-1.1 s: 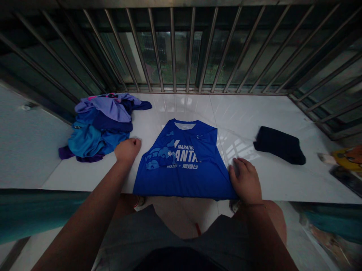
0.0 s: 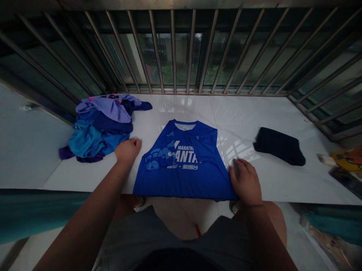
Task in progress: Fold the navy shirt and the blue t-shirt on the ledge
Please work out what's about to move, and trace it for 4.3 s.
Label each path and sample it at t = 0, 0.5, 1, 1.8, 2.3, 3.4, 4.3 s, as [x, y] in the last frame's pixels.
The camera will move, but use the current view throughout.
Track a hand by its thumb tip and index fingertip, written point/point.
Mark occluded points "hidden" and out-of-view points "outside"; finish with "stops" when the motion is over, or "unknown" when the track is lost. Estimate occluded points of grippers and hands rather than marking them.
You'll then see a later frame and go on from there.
left hand: [138, 140]/[136, 145] [138, 140]/[136, 145] [138, 140]/[137, 145] [138, 140]/[137, 145] [138, 140]/[137, 145] [199, 153]/[196, 151] [191, 164]/[191, 162]
right hand: [230, 166]/[232, 160] [226, 168]/[227, 164] [223, 157]/[222, 154] [215, 163]/[213, 161] [214, 173]/[212, 170] [218, 171]/[217, 171] [221, 170]/[219, 170]

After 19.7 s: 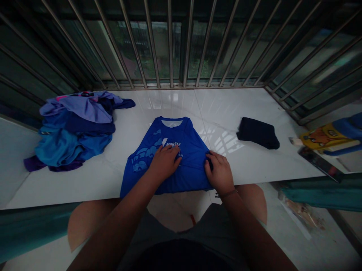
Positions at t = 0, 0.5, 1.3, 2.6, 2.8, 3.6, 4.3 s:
blue sleeveless marathon shirt: [167, 158] [169, 158] [170, 169] [172, 171] [172, 171] [172, 168] [173, 168]
left hand: [178, 155]/[180, 148] [160, 122]/[156, 119] [148, 179]/[148, 178] [146, 180]/[148, 179] [146, 180]/[148, 180] [147, 179]/[149, 179] [145, 149]/[145, 144]
right hand: [207, 160]/[205, 155] [207, 161]/[205, 156] [207, 161]/[205, 157] [208, 171]/[204, 168] [202, 163]/[203, 157] [199, 145]/[198, 142] [199, 147]/[200, 138]

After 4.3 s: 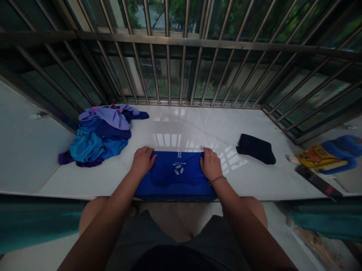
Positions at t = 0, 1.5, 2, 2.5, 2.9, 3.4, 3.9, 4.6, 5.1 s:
blue sleeveless marathon shirt: [177, 175] [181, 176] [180, 180] [182, 184] [180, 159] [180, 159] [184, 151] [188, 167] [190, 174]
left hand: [155, 154]/[154, 150] [136, 207]/[136, 207] [145, 206]/[146, 205] [137, 176]/[145, 177] [152, 153]/[147, 143] [151, 151]/[147, 155] [140, 155]/[140, 156] [158, 187]/[161, 178] [155, 182]/[156, 178]
right hand: [202, 157]/[203, 149] [218, 199]/[220, 207] [219, 204]/[219, 207] [224, 168]/[224, 165] [207, 154]/[211, 145] [208, 155]/[211, 155] [226, 157]/[227, 155] [214, 183]/[212, 183] [230, 181]/[231, 179]

